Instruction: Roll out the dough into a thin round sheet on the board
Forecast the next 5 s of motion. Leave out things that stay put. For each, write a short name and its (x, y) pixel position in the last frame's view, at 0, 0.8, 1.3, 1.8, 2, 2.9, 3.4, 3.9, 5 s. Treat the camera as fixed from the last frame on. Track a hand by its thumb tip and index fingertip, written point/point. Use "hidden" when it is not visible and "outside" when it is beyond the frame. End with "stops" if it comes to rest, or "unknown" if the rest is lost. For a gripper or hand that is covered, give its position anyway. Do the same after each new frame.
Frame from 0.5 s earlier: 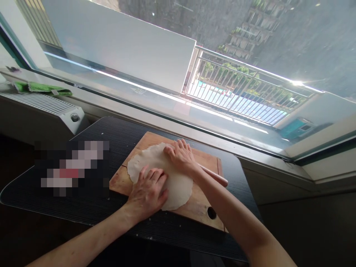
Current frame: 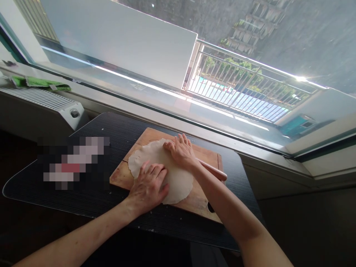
wooden rolling pin: (195, 161) (193, 161) (191, 161) (190, 167) (190, 166) (190, 175) (189, 175) (188, 175) (188, 167)
left hand: (167, 182)/(169, 173) (162, 186)/(168, 180) (149, 176)/(151, 173) (147, 176)/(149, 178) (147, 176)/(149, 178) (137, 175)/(145, 173) (136, 174)/(143, 173) (134, 173)/(141, 172) (131, 170)/(136, 167)
right hand: (170, 141)/(173, 138) (168, 145)/(170, 142) (166, 149)/(171, 143) (164, 156)/(164, 151) (171, 136)/(173, 130) (168, 156)/(173, 145) (167, 156)/(172, 147) (165, 156)/(170, 146) (171, 142)/(174, 139)

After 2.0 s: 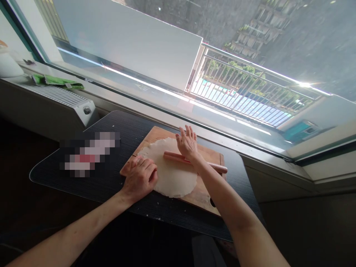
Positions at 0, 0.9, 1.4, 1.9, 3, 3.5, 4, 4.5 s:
pale round dough sheet: (168, 167) (168, 167) (168, 167) (168, 167) (168, 167) (168, 166) (169, 166) (176, 167)
wooden rolling pin: (195, 162) (195, 171) (194, 171) (193, 171) (193, 164) (211, 160) (223, 170) (226, 174)
left hand: (155, 170)/(157, 172) (147, 168)/(154, 167) (145, 167)/(152, 167) (144, 166)/(151, 166) (142, 163)/(146, 161) (163, 140)/(161, 139) (169, 142)/(170, 141) (180, 152)/(182, 147)
right hand: (177, 134)/(179, 129) (174, 152)/(179, 143) (173, 153)/(178, 145) (171, 153)/(176, 144) (177, 140)/(180, 137) (204, 158)/(202, 155) (212, 160)/(212, 152) (186, 143)/(186, 145)

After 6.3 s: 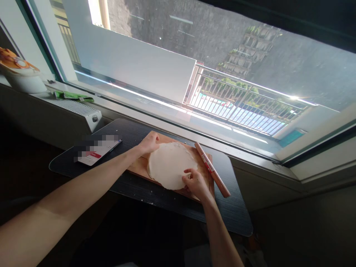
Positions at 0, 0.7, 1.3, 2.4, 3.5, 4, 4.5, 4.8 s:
wooden rolling pin: (211, 168) (202, 160) (186, 159) (185, 164) (185, 163) (185, 165) (184, 166) (180, 156)
left hand: (163, 148)/(159, 142) (147, 153)/(149, 153) (148, 165)/(150, 167) (171, 147)/(172, 142) (171, 149)/(172, 141) (170, 149)/(172, 141) (170, 148)/(172, 140) (172, 134)/(170, 129)
right hand: (182, 176)/(181, 171) (199, 163)/(196, 160) (165, 141)/(172, 136) (188, 150)/(191, 144) (183, 151)/(186, 147) (182, 152)/(184, 147) (181, 152)/(183, 145) (187, 144)/(187, 142)

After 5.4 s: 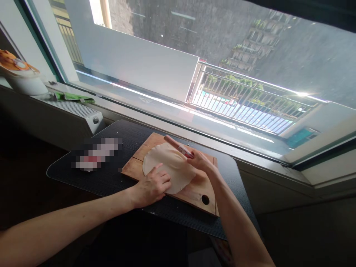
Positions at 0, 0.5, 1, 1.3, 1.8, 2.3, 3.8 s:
pale round dough sheet: (169, 168) (168, 165) (159, 168) stops
wooden rolling pin: (188, 154) (187, 145) (188, 161) (176, 165) (177, 158) (177, 157) (178, 153)
left hand: (165, 190)/(167, 188) (156, 180)/(155, 184) (138, 152)/(143, 154) (168, 158)/(168, 150) (168, 148)/(168, 141) (167, 144)/(166, 137) (167, 146)/(166, 140)
right hand: (188, 159)/(188, 157) (185, 151)/(187, 147) (183, 159)/(187, 162) (181, 158)/(180, 160) (178, 145)/(181, 141) (181, 142)/(184, 139) (176, 146)/(178, 142)

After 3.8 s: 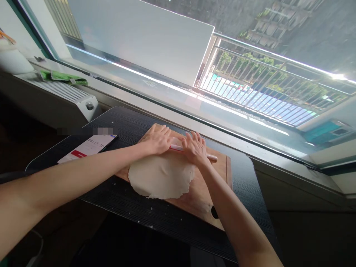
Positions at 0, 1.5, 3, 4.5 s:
wooden rolling pin: (184, 151) (185, 149) (181, 150) (180, 163)
left hand: (171, 142)/(171, 133) (173, 135)/(172, 127) (150, 130)/(155, 125) (171, 145)/(174, 135)
right hand: (183, 142)/(185, 136) (183, 138)/(185, 134) (186, 156)/(184, 153) (184, 156)/(185, 152)

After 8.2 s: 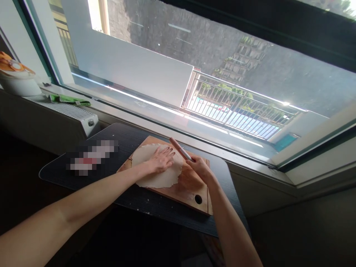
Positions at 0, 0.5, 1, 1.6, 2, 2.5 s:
wooden rolling pin: (191, 162) (180, 159) (181, 166) (181, 166) (183, 163) (184, 162)
left hand: (171, 162)/(174, 154) (165, 138)/(166, 137) (174, 148)/(175, 143) (174, 149)/(175, 147) (177, 146)/(177, 146) (179, 148)/(179, 146)
right hand: (186, 160)/(184, 161) (182, 165)/(181, 167) (179, 157)/(182, 153) (180, 156)/(181, 154) (185, 156)/(186, 156) (188, 154)/(190, 151)

